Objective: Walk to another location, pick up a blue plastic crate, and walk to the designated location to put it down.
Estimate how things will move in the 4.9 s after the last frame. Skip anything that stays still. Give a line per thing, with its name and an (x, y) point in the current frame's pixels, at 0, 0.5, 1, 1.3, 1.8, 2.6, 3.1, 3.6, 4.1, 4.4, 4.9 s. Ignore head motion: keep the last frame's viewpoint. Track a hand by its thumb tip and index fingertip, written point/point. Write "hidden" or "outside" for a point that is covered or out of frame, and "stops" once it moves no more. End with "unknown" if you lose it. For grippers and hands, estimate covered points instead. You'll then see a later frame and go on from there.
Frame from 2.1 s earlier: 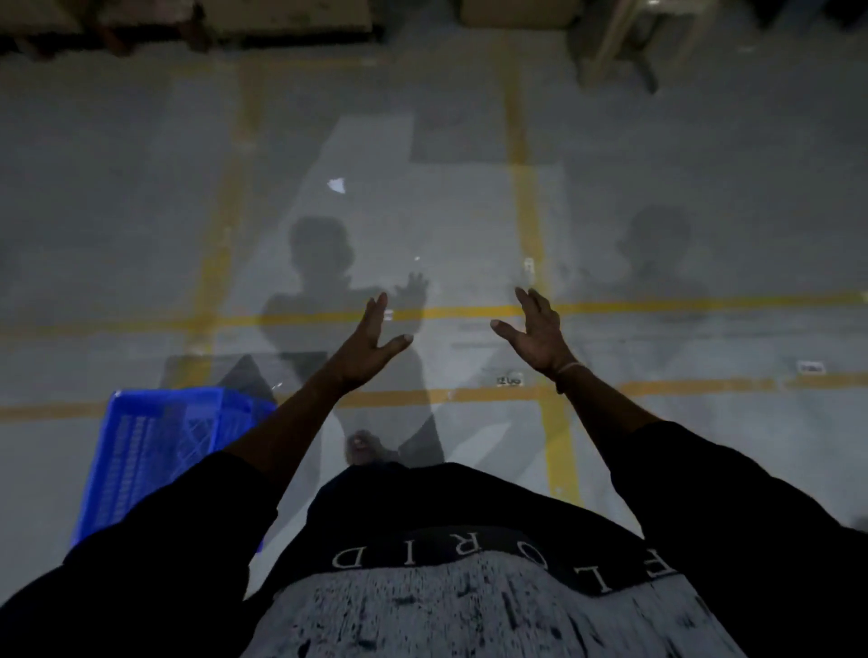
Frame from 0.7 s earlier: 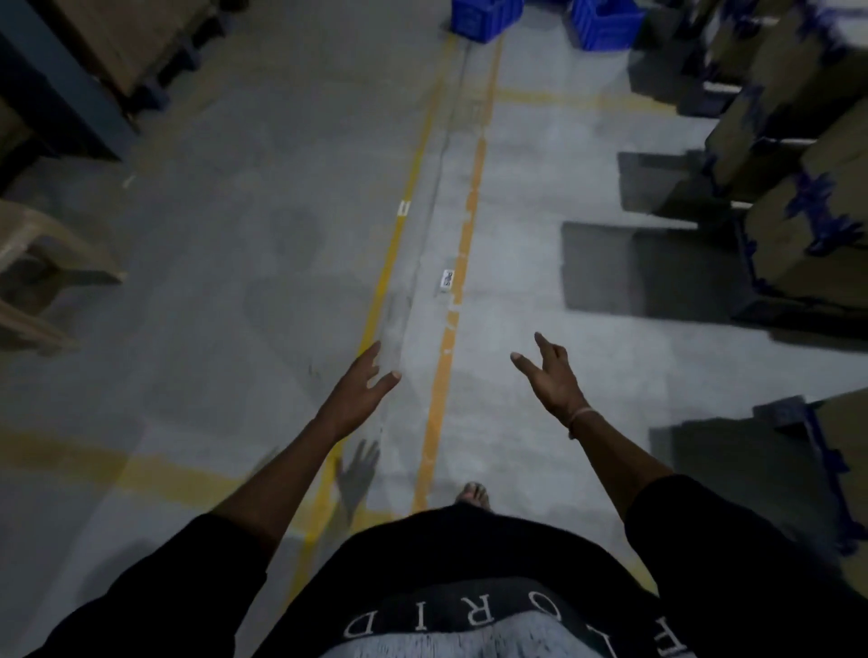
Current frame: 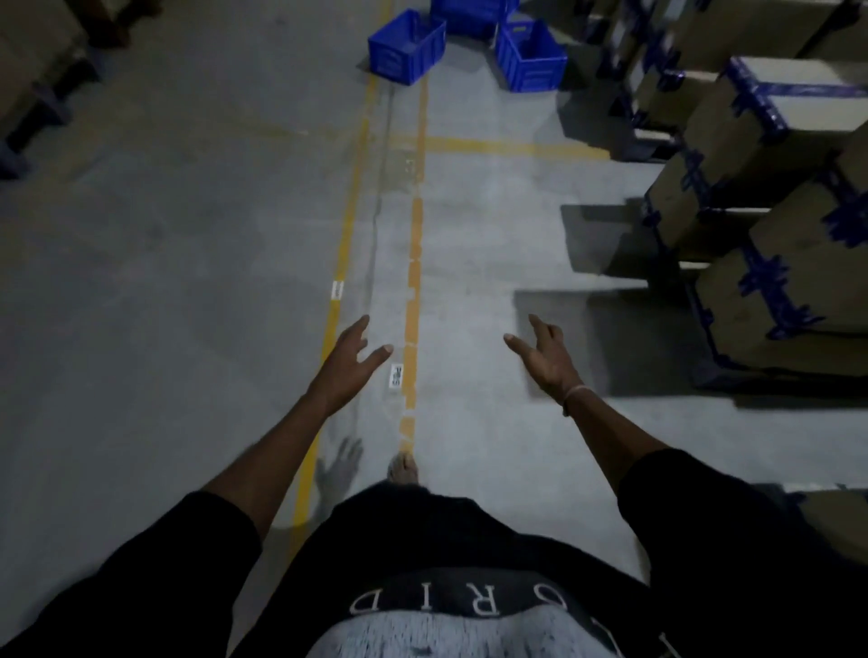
left hand: (390, 348)/(369, 319) (421, 189)/(408, 171) (457, 71)/(441, 62) (462, 35)/(448, 27) outside outside outside outside outside outside outside
right hand: (508, 335)/(531, 318) (510, 193)/(532, 193) (531, 71)/(548, 78) (530, 35)/(546, 41) outside outside outside outside outside outside outside

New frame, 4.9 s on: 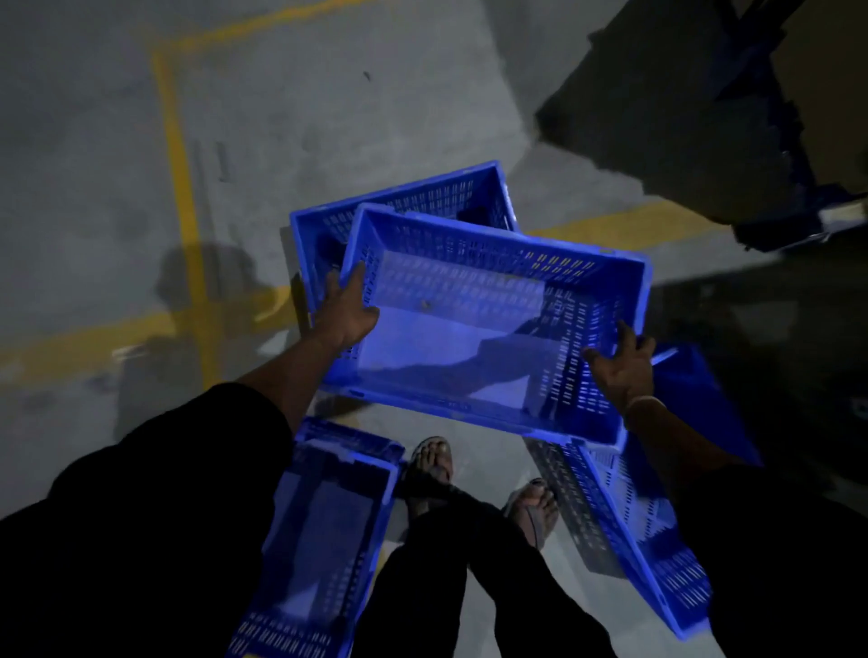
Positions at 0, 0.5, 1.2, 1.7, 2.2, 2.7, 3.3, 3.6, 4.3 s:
blue plastic crate with solid bottom: (486, 326) (489, 333) (685, 475) outside outside hidden hidden hidden hidden
left hand: (375, 309)/(358, 264) (347, 304)/(352, 257) (377, 346)/(434, 217) outside unknown
right hand: (583, 355)/(617, 333) (624, 372)/(641, 336) outside outside unknown

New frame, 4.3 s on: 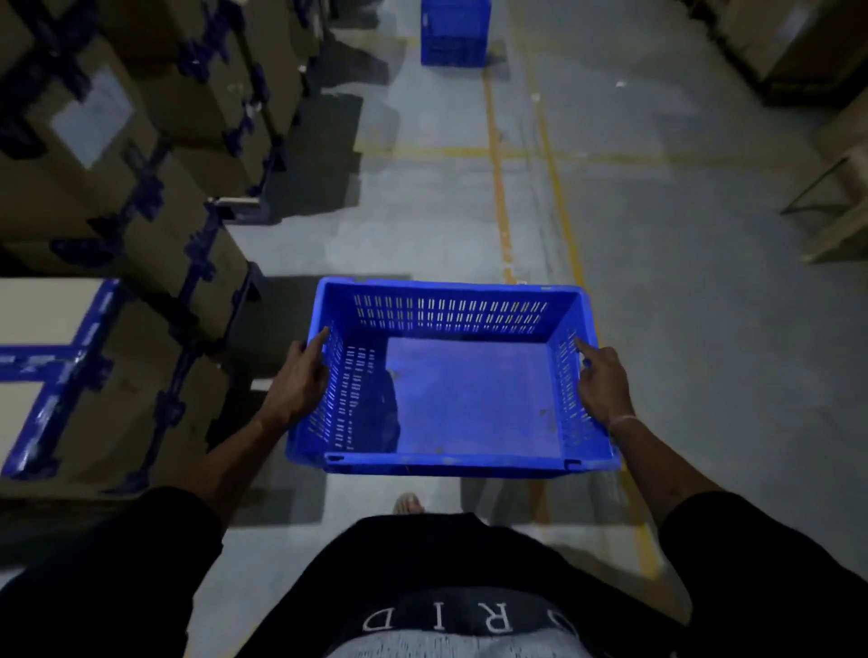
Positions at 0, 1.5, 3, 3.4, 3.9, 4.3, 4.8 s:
blue plastic crate with solid bottom: (454, 377) (459, 87) outside outside outside outside outside
left hand: (322, 369)/(319, 330) (394, 59)/(392, 38) outside outside outside outside outside
right hand: (588, 369)/(581, 343) (534, 69)/(531, 62) outside outside outside outside outside

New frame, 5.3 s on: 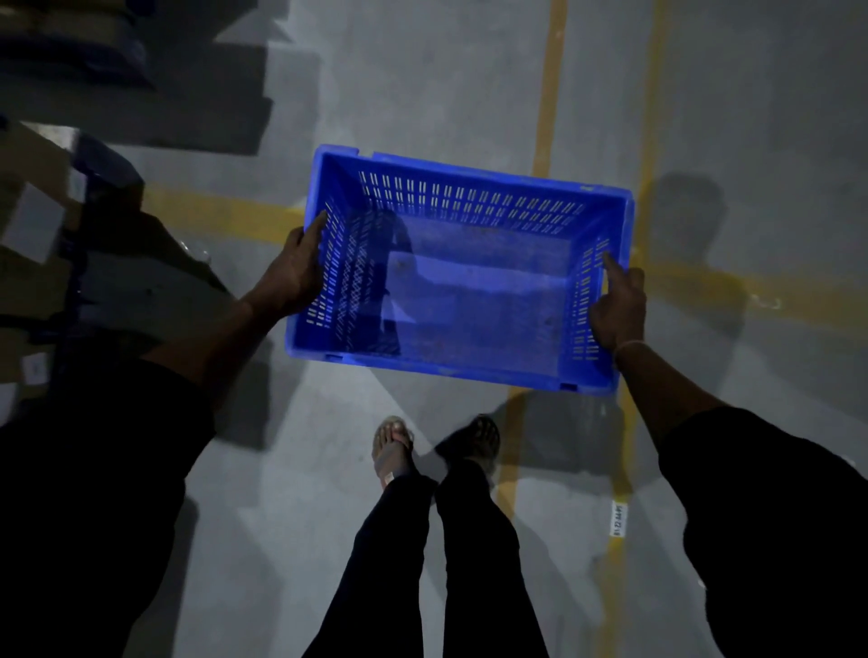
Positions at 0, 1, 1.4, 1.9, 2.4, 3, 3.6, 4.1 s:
left hand: (323, 264)/(322, 213) (345, 288)/(339, 232) (348, 304)/(346, 233) (362, 308)/(346, 244) (331, 364)/(278, 237) (198, 612)/outside outside outside
right hand: (601, 300)/(606, 261) (578, 327)/(610, 272) (571, 313)/(608, 268) (564, 321)/(599, 272) (532, 324)/(588, 232) (393, 362)/(388, 189) outside outside

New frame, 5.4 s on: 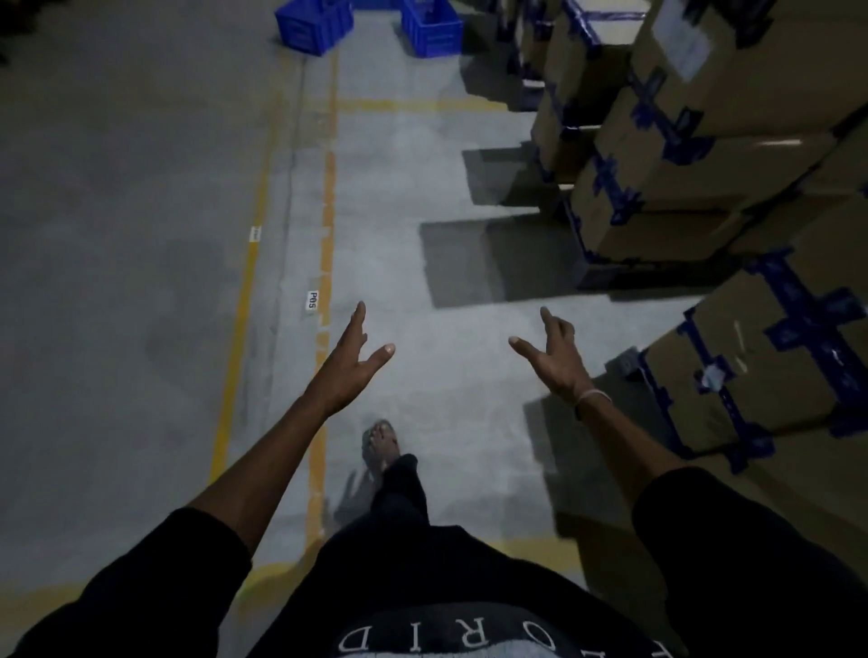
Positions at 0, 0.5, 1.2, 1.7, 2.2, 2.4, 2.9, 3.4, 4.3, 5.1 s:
left hand: (394, 345)/(363, 301) (360, 183)/(338, 157) (363, 47)/(346, 39) outside outside outside outside outside outside outside
right hand: (512, 338)/(541, 311) (449, 184)/(478, 176) (437, 45)/(455, 48) outside outside outside outside outside outside outside

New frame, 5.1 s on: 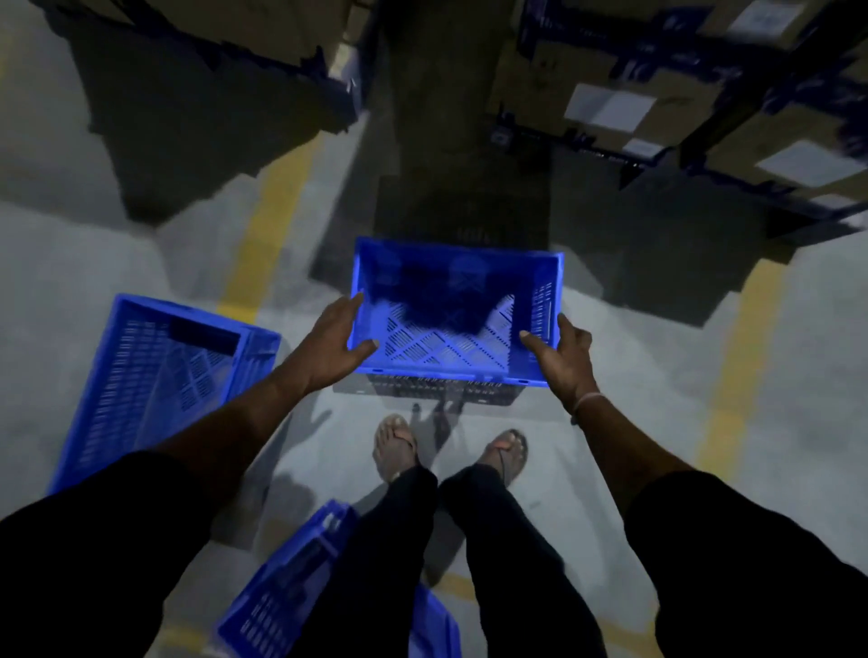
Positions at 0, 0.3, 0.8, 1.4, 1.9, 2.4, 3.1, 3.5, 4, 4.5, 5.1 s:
blue plastic crate with lattice bottom: (456, 313) (456, 313) (456, 314) (480, 314) (607, 364) outside outside outside outside outside outside
left hand: (376, 340)/(355, 298) (379, 315)/(362, 286) (375, 306)/(363, 282) (332, 295)/(336, 248) (346, 264)/(381, 150) (738, 206)/outside outside outside outside outside outside
right hand: (523, 331)/(540, 319) (518, 315)/(546, 303) (526, 317)/(549, 296) (611, 353)/(635, 311) outside outside outside outside outside outside outside

